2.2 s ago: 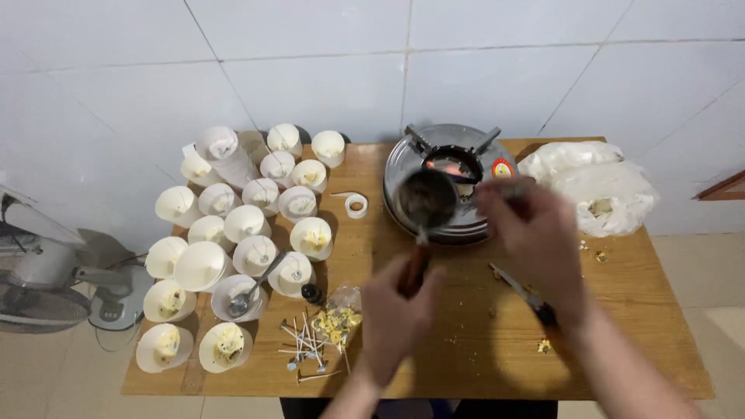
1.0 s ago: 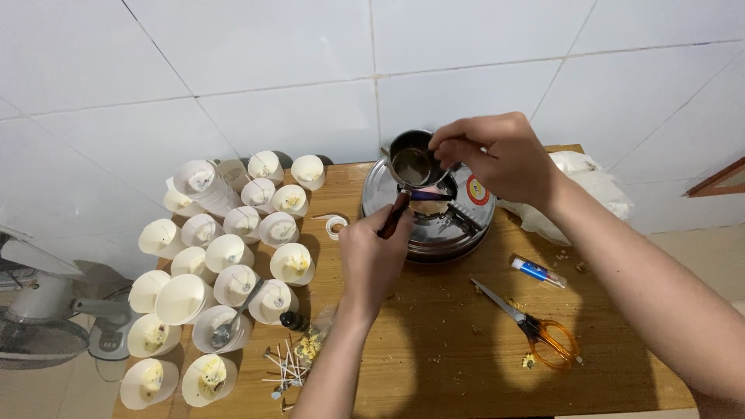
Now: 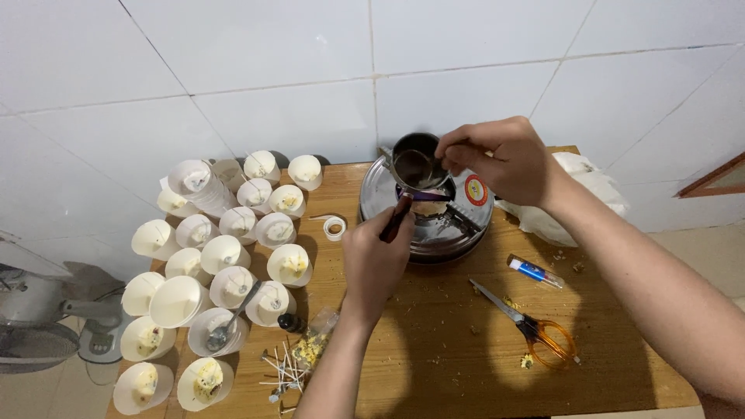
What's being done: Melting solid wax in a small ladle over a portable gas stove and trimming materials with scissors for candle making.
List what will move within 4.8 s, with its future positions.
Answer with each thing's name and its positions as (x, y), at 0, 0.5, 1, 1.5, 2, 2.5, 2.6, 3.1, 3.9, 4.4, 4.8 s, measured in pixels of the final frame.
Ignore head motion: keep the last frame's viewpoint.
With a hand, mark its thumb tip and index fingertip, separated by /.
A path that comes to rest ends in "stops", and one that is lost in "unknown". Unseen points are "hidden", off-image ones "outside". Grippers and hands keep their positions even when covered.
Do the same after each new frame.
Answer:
small steel ladle pot with wooden handle: (419, 165) (420, 167) (415, 170) (418, 173) (419, 172) (415, 170) (415, 168) (417, 132) (409, 85) (409, 92) (405, 116)
long metal spoon: (435, 162) (445, 150) (442, 146) (453, 155) (447, 157) (441, 166) (441, 158) (447, 105) (439, 34) (451, 43) (436, 75)
left hand: (410, 216)/(406, 217) (411, 217)/(403, 212) (407, 221)/(398, 215) (410, 220)/(402, 214) (409, 221)/(402, 214) (407, 218)/(400, 216) (406, 220)/(396, 216) (405, 184)/(403, 210) (377, 126)/(321, 162) (378, 127)/(325, 164) (373, 141)/(315, 172)
right hand: (449, 149)/(436, 150) (454, 139)/(442, 144) (464, 138)/(444, 138) (476, 143)/(452, 144) (472, 152)/(449, 152) (459, 162)/(439, 159) (463, 154)/(439, 153) (473, 101)/(458, 110) outside/(459, 18) (464, 7)/(460, 31) (439, 37)/(432, 65)

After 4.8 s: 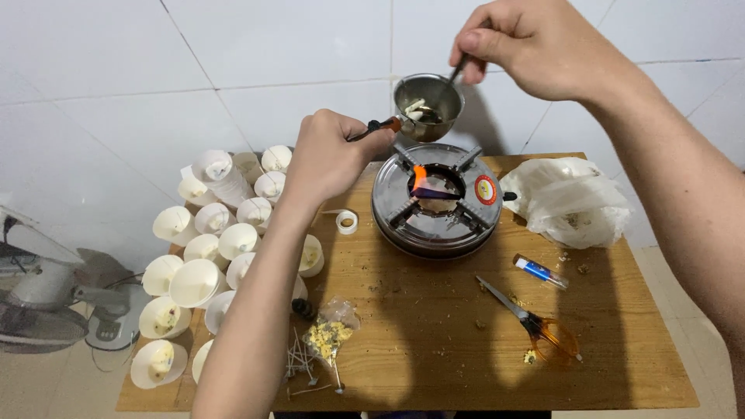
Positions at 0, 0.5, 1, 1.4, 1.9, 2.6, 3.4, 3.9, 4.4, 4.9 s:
small steel ladle pot with wooden handle: (426, 109) (428, 120) (430, 124) (433, 121) (436, 114) (431, 116) (431, 116) (441, 117) (439, 126) (441, 125)
long metal spoon: (456, 72) (454, 87) (456, 95) (460, 98) (444, 82) (466, 86) (460, 78) (465, 81) (469, 100) (471, 89)
left hand: (394, 133)/(340, 158) (397, 140)/(345, 169) (398, 144)/(350, 164) (401, 142)/(348, 160) (399, 138)/(346, 154) (399, 141)/(348, 165) (400, 140)/(360, 173) (404, 140)/(347, 160) (404, 146)/(351, 165) (406, 147)/(353, 169)
right hand: (461, 37)/(453, 63) (463, 44)/(453, 74) (462, 60)/(457, 84) (471, 59)/(465, 81) (470, 49)/(458, 65) (479, 47)/(469, 74) (474, 42)/(464, 62) (483, 43)/(473, 66) (482, 61)/(474, 85) (488, 54)/(478, 76)

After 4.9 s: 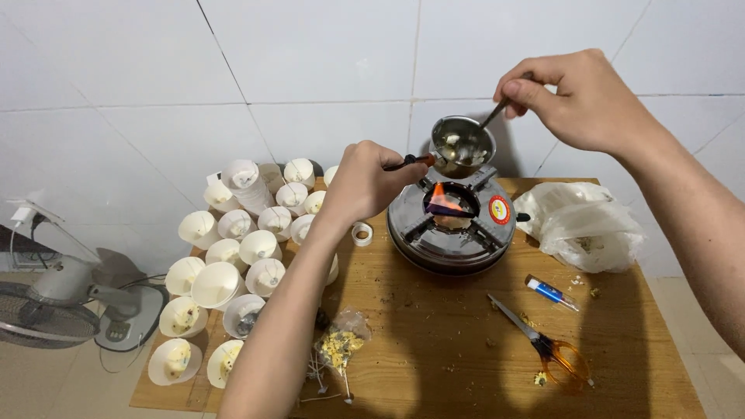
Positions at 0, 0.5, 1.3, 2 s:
right hand: (508, 85)/(498, 105) (507, 83)/(494, 95) (504, 89)/(493, 107) (519, 73)/(507, 90)

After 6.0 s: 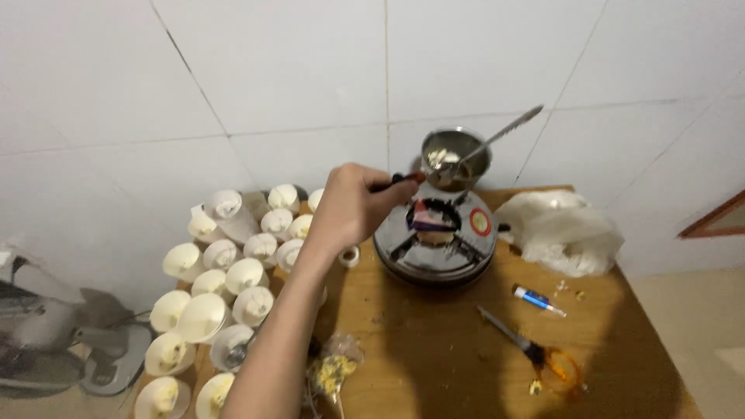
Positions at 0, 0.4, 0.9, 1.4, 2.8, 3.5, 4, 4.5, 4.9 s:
small steel ladle pot with wooden handle: (454, 162) (455, 162) (457, 174) (455, 177) (448, 180) stops
long metal spoon: (495, 137) (495, 137) (490, 149) (486, 156) (475, 152) (467, 163) (464, 157) (467, 165) (465, 170)
left hand: (415, 188)/(376, 217) (414, 188)/(370, 212) (418, 197)/(371, 217) (418, 202)/(378, 228) (417, 205)/(378, 232) (414, 203)/(387, 231) (413, 204)/(384, 233) stops
right hand: (680, 108)/(686, 52) (616, 112)/(625, 46) (510, 120)/(497, 140) (496, 134)/(483, 153) (494, 136)/(482, 146) (483, 153)/(470, 162) (494, 138)/(479, 148) (495, 142)/(482, 157) (486, 155)/(473, 168)

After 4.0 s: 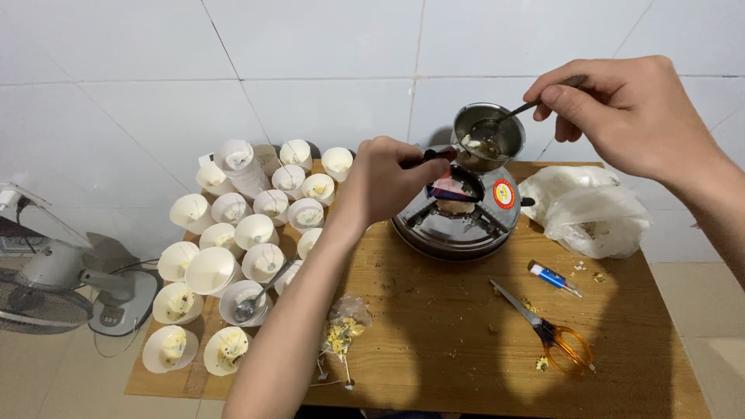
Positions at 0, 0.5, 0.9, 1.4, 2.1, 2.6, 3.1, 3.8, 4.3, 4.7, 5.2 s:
small steel ladle pot with wooden handle: (485, 140) (482, 140) (482, 141) (489, 142) (481, 150) (474, 170) (460, 179) (460, 187) (457, 191) (462, 197) (465, 202)
long metal spoon: (520, 109) (521, 119) (519, 124) (515, 118) (515, 123) (523, 161) (496, 174) (509, 178) (491, 204) (502, 194) (507, 217)
left hand: (444, 164)/(410, 193) (442, 164)/(406, 192) (445, 166)/(406, 192) (447, 165)/(411, 193) (445, 185)/(421, 215) (448, 219)/(422, 237) (439, 230)/(436, 229) (440, 243)/(429, 250) (440, 248)/(428, 262) (443, 251)/(431, 265) (445, 258)/(429, 274)
right hand: (547, 93)/(528, 105) (547, 99)/(529, 115) (535, 113)/(517, 128) (539, 106)/(519, 123) (546, 121)/(525, 126) (545, 146)/(532, 157) (534, 168)/(515, 166) (543, 180)/(525, 188) (522, 203)/(507, 201) (538, 201)/(522, 200) (539, 217)/(525, 215)

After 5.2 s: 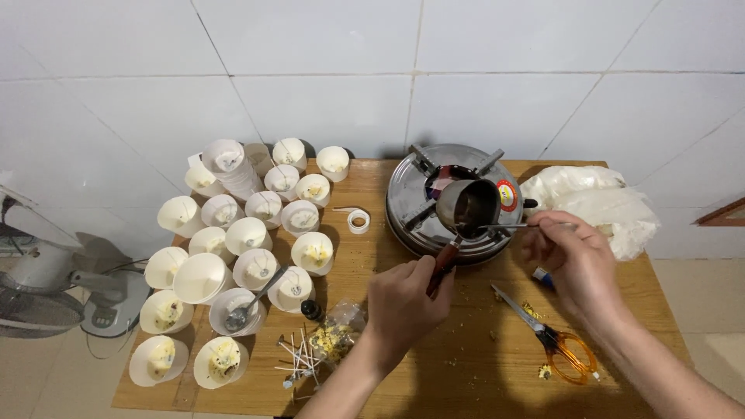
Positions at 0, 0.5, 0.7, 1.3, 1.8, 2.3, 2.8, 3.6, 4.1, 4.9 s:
small steel ladle pot with wooden handle: (468, 209) (468, 196) (463, 184) (453, 179) (452, 166) (458, 166) (470, 154) (476, 144) (474, 148) (471, 151)
long metal spoon: (512, 226) (516, 184) (495, 173) (483, 156) (476, 158) (494, 157) (507, 135) (510, 126) (501, 136) (500, 134)
left hand: (447, 268)/(430, 286) (445, 249)/(435, 264) (440, 234)/(420, 259) (425, 223)/(422, 244) (423, 206)/(422, 227) (425, 204)/(421, 226) (442, 192)/(438, 210) (440, 179)/(400, 200) (440, 189)/(410, 213) (434, 190)/(408, 216)
right hand: (545, 224)/(531, 222) (547, 187)/(530, 182) (522, 171)/(510, 170) (507, 151)/(486, 150) (495, 147)/(479, 150) (509, 131)/(494, 143) (529, 110)/(515, 121) (549, 128)/(531, 124) (530, 128)/(517, 134) (539, 119)/(517, 131)

